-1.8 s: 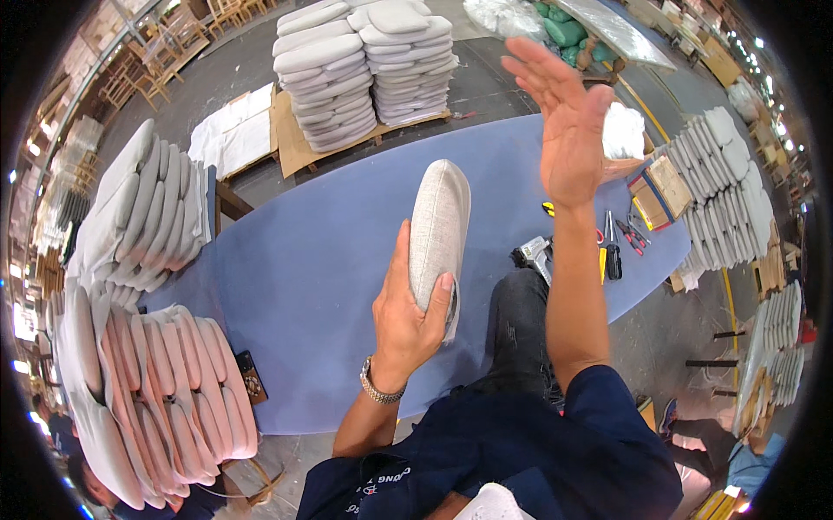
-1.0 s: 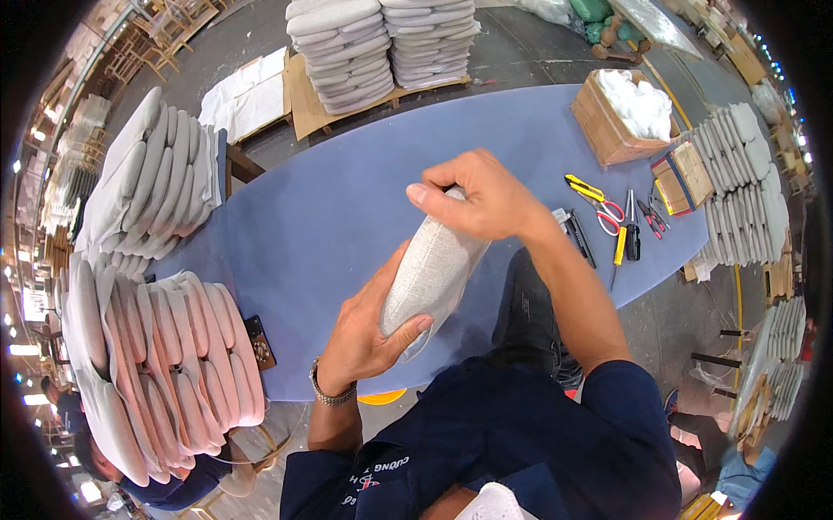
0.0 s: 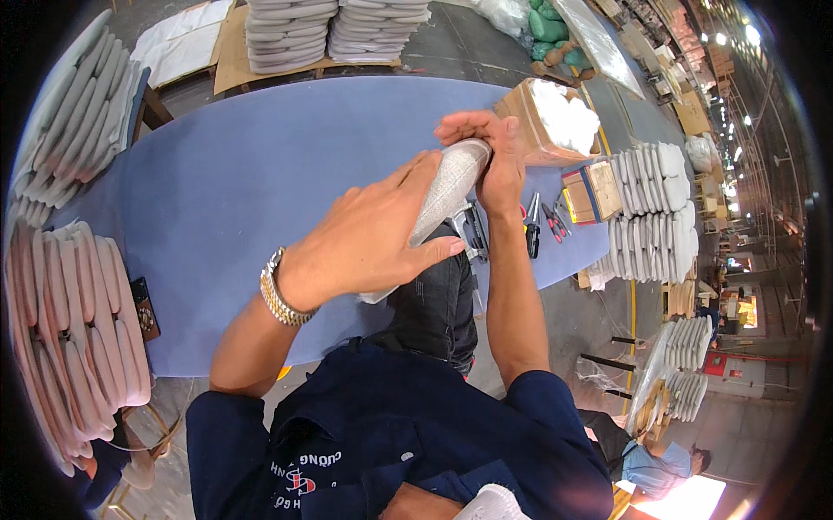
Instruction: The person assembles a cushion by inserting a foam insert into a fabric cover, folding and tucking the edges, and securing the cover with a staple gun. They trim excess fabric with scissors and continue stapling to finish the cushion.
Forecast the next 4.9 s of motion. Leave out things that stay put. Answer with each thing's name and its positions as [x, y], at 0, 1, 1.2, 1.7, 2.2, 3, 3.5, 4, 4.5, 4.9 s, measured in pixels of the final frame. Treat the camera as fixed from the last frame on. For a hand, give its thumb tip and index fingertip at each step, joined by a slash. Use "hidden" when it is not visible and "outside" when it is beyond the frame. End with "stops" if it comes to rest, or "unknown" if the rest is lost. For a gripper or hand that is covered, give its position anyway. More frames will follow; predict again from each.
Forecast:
grey fabric-covered cushion: [440, 198] [407, 199] [415, 204] [424, 195] [402, 204] [250, 277] [295, 225] [351, 200] [341, 199] [326, 229]
left hand: [454, 243]/[436, 158] [407, 203]/[374, 188] [407, 181]/[370, 202] [428, 223]/[401, 162] [393, 228]/[360, 190] [191, 319]/[173, 301] [270, 306]/[258, 296] [352, 288]/[319, 248] [341, 269]/[306, 230] [337, 170]/[307, 143]
right hand: [511, 116]/[445, 122] [407, 221]/[394, 166] [404, 214]/[400, 175] [485, 122]/[432, 145] [425, 123]/[400, 148] [359, 221]/[353, 228] [365, 214]/[362, 210] [375, 222]/[369, 218] [366, 181]/[353, 197] [354, 200]/[350, 226]

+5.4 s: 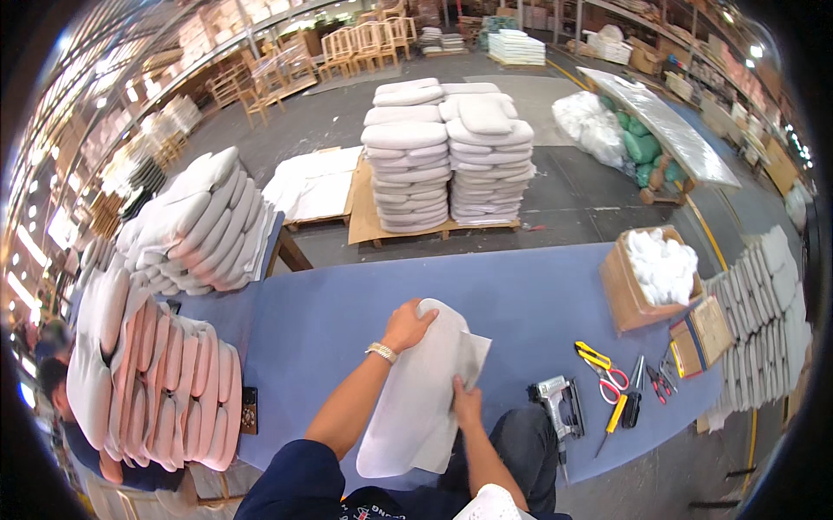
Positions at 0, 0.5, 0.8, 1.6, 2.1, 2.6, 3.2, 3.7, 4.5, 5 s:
grey fabric-covered cushion: [419, 390] [427, 389] [381, 404] [332, 405] [379, 398] [439, 417] [489, 412] [472, 402] [508, 397] [509, 392]
left hand: [436, 314]/[422, 304] [380, 340]/[395, 327] [368, 352]/[382, 341] [278, 345]/[299, 316] [379, 448]/[369, 409] [410, 394]/[411, 402] [495, 375]/[491, 359] [497, 326]/[505, 316] [518, 344]/[526, 344] [521, 357]/[526, 360]
right hand: [465, 377]/[460, 386] [474, 407]/[480, 365] [382, 430]/[405, 380] [355, 443]/[367, 430] [399, 423]/[407, 423] [485, 353]/[463, 374] [523, 358]/[515, 364] [499, 346]/[491, 353] [519, 358]/[526, 370] [515, 382]/[524, 388]

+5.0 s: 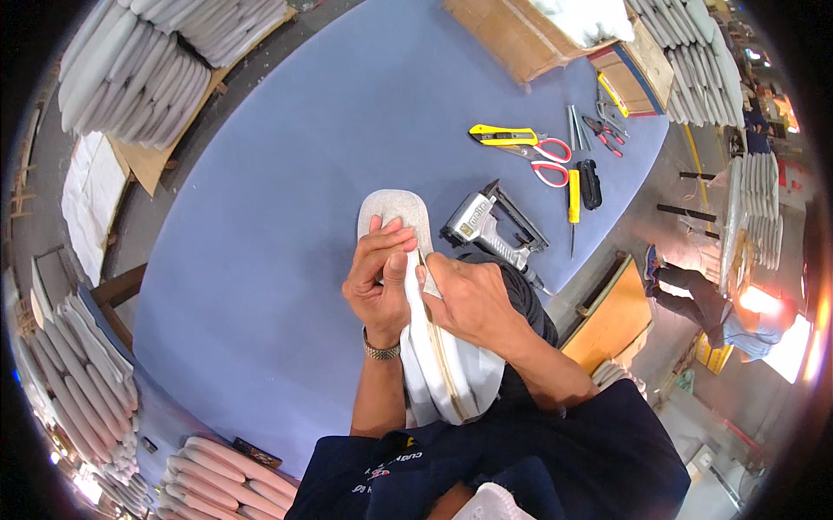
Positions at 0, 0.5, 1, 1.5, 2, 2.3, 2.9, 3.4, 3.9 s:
grey fabric-covered cushion: [423, 312] [436, 316] [426, 330] [422, 328] [430, 327] [432, 314] [409, 308] [400, 294] [399, 295]
silver pneumatic staple gun: [495, 227] [495, 227] [495, 227] [486, 222] [495, 216] [508, 234] [480, 262] [459, 248] [455, 243]
left hand: [400, 247]/[413, 241] [442, 201]/[436, 172] [388, 220]/[379, 180] [384, 221]/[367, 175] [395, 230]/[376, 180] [404, 240]/[388, 186] [408, 252]/[395, 184] [402, 251]/[385, 182] [375, 149]/[412, 188]
right hand: [418, 281]/[438, 279] [432, 279]/[447, 268] [430, 277]/[444, 264] [465, 240]/[483, 201] [485, 241]/[485, 185] [496, 275]/[484, 195] [480, 290]/[456, 220] [459, 271]/[425, 209] [459, 269]/[418, 204]

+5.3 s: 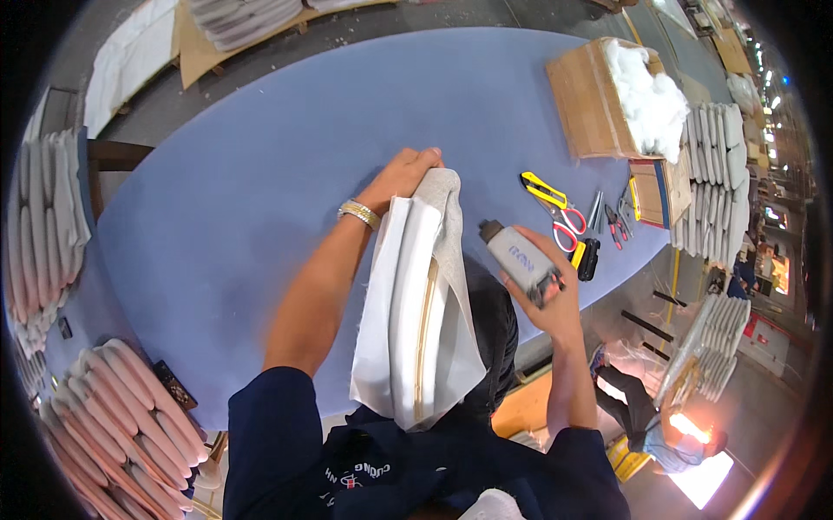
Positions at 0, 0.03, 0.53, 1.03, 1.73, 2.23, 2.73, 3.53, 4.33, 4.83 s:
grey fabric-covered cushion: [416, 299] [416, 299] [376, 334] [311, 455] [369, 309] [359, 301] [368, 308] [366, 326] [366, 366] [366, 379]
red and white handled scissors: [564, 224] [564, 224] [564, 224] [564, 224] [564, 224] [564, 224] [564, 224] [573, 219] [408, 468] [358, 490]
left hand: [438, 151]/[437, 184] [438, 151]/[437, 183] [339, 142]/[363, 179] [123, 409]/[172, 371] [319, 386]/[290, 359] [328, 389]/[290, 359] [338, 388]/[301, 363] [343, 393]/[299, 365] [320, 394]/[317, 383] [324, 403]/[338, 390]
right hand: [504, 277]/[516, 228] [507, 274]/[522, 230] [417, 350]/[425, 290] [335, 438]/[339, 414] [282, 388]/[289, 366] [520, 242]/[515, 236] [559, 204]/[557, 188] [560, 197]/[573, 175] [457, 386]/[454, 341] [413, 408]/[405, 378]

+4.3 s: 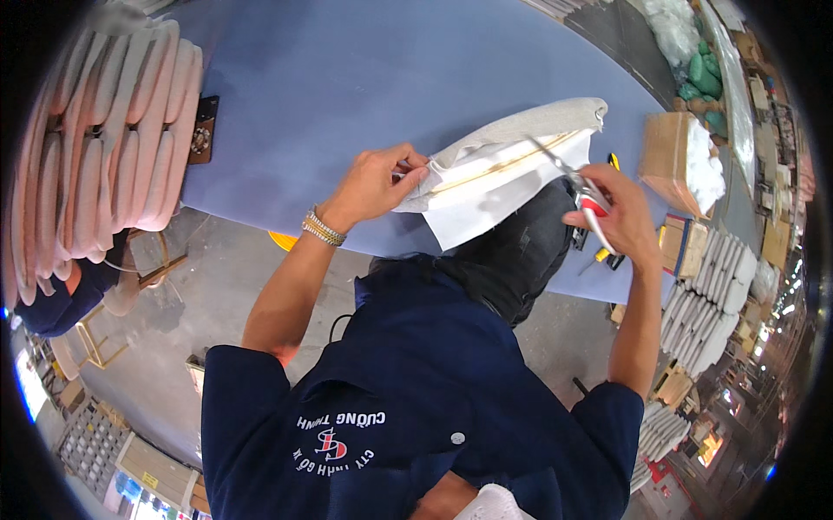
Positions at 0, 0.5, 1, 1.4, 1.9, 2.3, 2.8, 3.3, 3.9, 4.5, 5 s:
grey fabric-covered cushion: [497, 166] [500, 170] [497, 172] [492, 176] [485, 177] [482, 177] [484, 171] [486, 164] [495, 176] [495, 175] [495, 164]
red and white handled scissors: [582, 192] [527, 192] [510, 218] [493, 217] [478, 217] [478, 219] [480, 213] [480, 213] [509, 212] [493, 217] [498, 221]
left hand: [422, 176]/[423, 168] [418, 188]/[453, 175] [430, 182]/[427, 175] [431, 187]/[426, 182] [429, 186]/[422, 183] [428, 181]/[419, 180] [426, 175]/[416, 174] [420, 176]/[416, 170] [419, 201]/[422, 179] [413, 202]/[447, 195] [414, 196]/[430, 189]
right hand: [567, 216]/[584, 174] [531, 211]/[546, 174] [515, 238]/[521, 203] [499, 229]/[498, 191] [485, 222]/[489, 188] [483, 220]/[487, 192] [479, 220]/[483, 186] [479, 222]/[480, 188] [514, 228]/[512, 186] [496, 225]/[493, 190] [498, 227]/[496, 189]

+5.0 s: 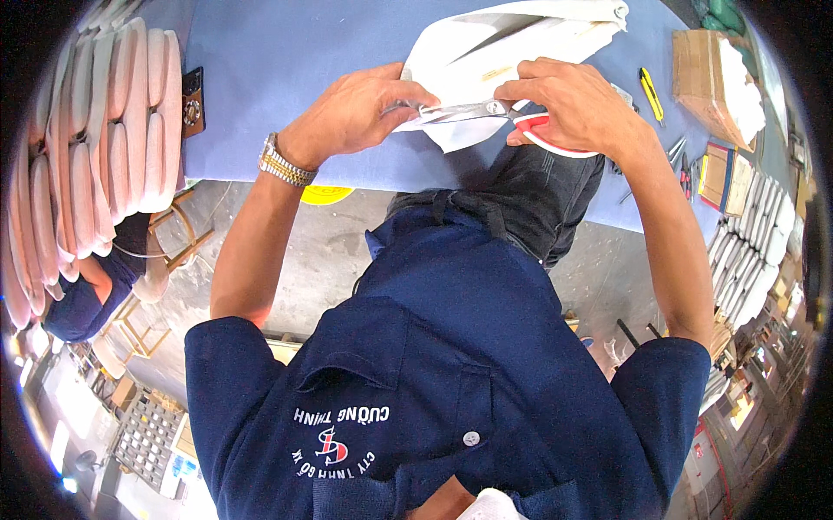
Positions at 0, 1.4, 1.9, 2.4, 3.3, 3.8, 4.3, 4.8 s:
grey fabric-covered cushion: [501, 65] [492, 70] [484, 69] [486, 67] [485, 56] [487, 47] [544, 58] [533, 86]
red and white handled scissors: [502, 112] [498, 110] [489, 108] [496, 102] [482, 96] [481, 89] [631, 101] [583, 53]
small fabric scrap: hidden hidden hidden [407, 98] [333, 147] hidden hidden hidden
left hand: [410, 113]/[429, 102] [428, 106]/[423, 100] [424, 106]/[417, 98] [420, 95]/[411, 95] [328, 143]/[330, 151] [324, 198]/[320, 190] [446, 131]/[448, 70] [487, 181]/[477, 108]
right hand: [517, 138]/[508, 94] [509, 146]/[506, 98] [497, 138]/[491, 98] [502, 126]/[492, 85] [493, 122]/[491, 87] [483, 121]/[482, 83] [609, 79]/[619, 69] [582, 39]/[573, 44]

